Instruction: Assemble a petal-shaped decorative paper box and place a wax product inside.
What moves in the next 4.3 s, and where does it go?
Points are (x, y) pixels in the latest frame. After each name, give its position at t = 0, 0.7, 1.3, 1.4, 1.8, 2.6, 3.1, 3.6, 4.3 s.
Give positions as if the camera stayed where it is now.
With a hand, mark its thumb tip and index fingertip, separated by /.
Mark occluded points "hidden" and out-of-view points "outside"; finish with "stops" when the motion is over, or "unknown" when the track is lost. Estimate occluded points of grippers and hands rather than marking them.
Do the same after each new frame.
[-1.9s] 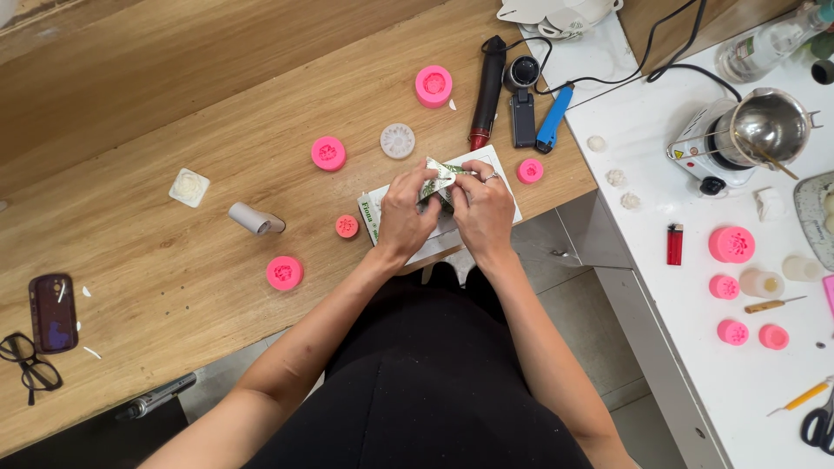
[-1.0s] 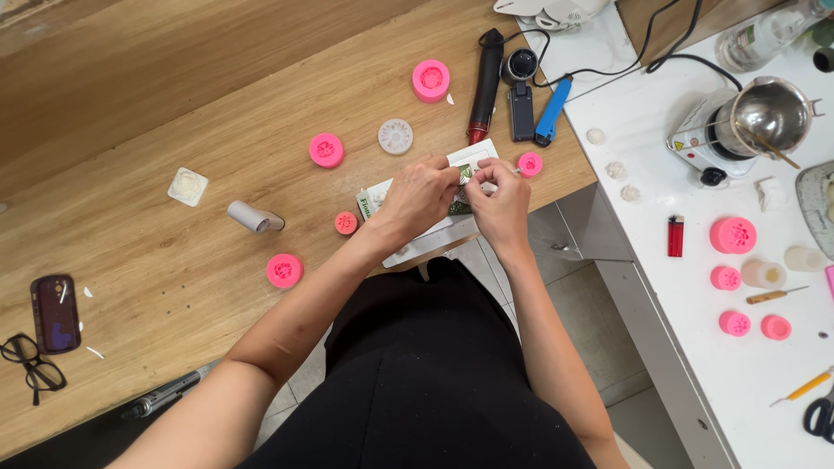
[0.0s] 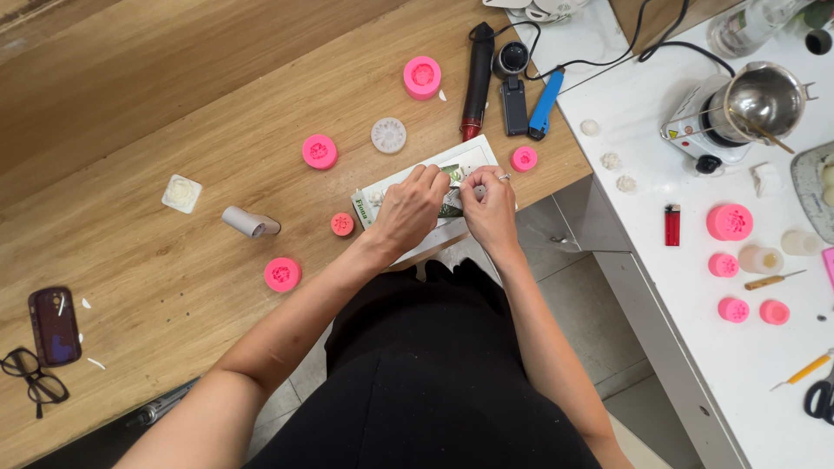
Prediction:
green and white patterned paper box: (452, 190) (448, 189) (452, 194) (452, 192) (439, 192) (441, 182) (446, 184) (441, 153) (428, 240)
left hand: (434, 198)/(440, 189) (434, 188)/(440, 183) (436, 193)/(440, 189) (434, 195)/(441, 187) (440, 200)/(437, 171) (458, 188)/(435, 138) (450, 202)/(450, 165) (455, 189)/(420, 137) (430, 214)/(428, 193)
right hand: (464, 185)/(467, 191) (462, 180)/(466, 184) (460, 190)/(453, 173) (460, 190)/(454, 171) (457, 196)/(455, 181) (460, 174)/(461, 186) (463, 179)/(467, 190) (479, 169)/(477, 180) (445, 235)/(457, 233)

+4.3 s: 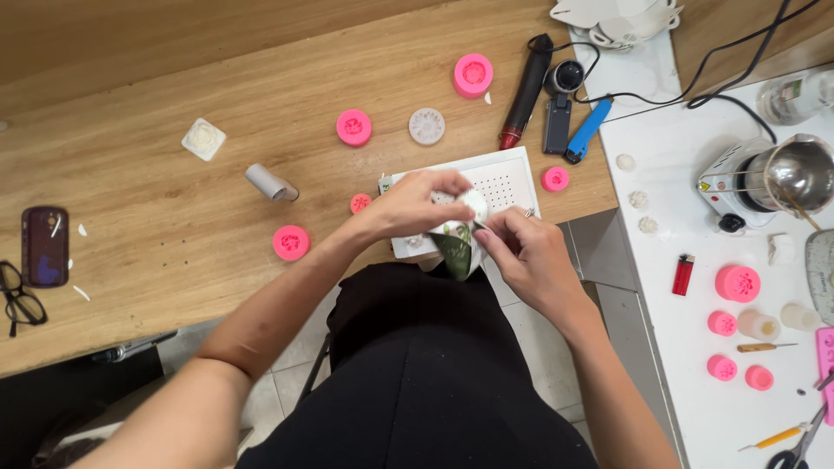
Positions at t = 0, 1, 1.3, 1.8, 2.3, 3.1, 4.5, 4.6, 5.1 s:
green and white patterned paper box: (459, 236) (447, 287) (445, 291) (461, 261) (453, 208) (461, 200) (473, 202) (471, 201) (470, 191)
left hand: (466, 210)/(465, 189) (455, 264)/(465, 253) (461, 262)/(461, 248) (470, 263)/(467, 248) (453, 190)/(442, 194) (456, 187)/(455, 176) (467, 194)/(472, 191) (465, 193)/(467, 192) (469, 192)/(483, 176)
right hand: (479, 235)/(490, 235) (470, 285)/(476, 285) (468, 285)/(471, 281) (472, 280)/(480, 282) (461, 203)/(466, 202) (472, 199)/(481, 200) (482, 197)/(492, 185) (481, 197)/(488, 191) (485, 189)/(488, 188)

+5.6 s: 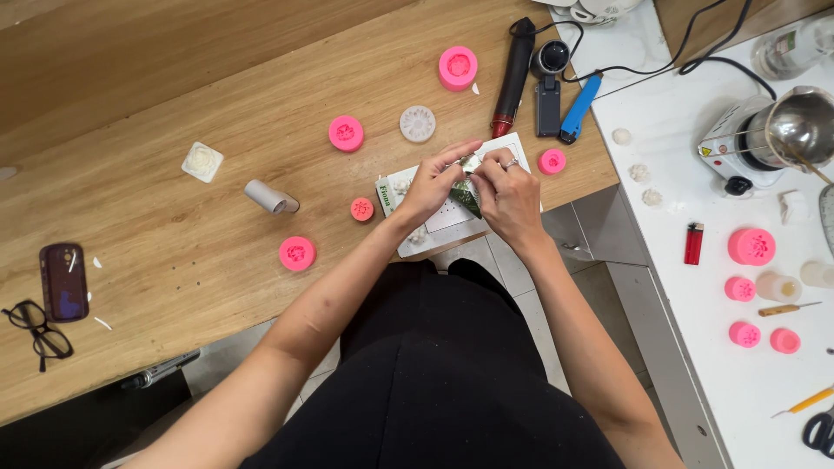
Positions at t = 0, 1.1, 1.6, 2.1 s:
left hand: (458, 174)/(481, 146) (472, 167)/(451, 181) (465, 168)/(455, 178) (473, 178)/(476, 176)
right hand: (474, 176)/(478, 175) (475, 177)/(482, 180) (482, 177)/(495, 162) (495, 180)/(497, 178)

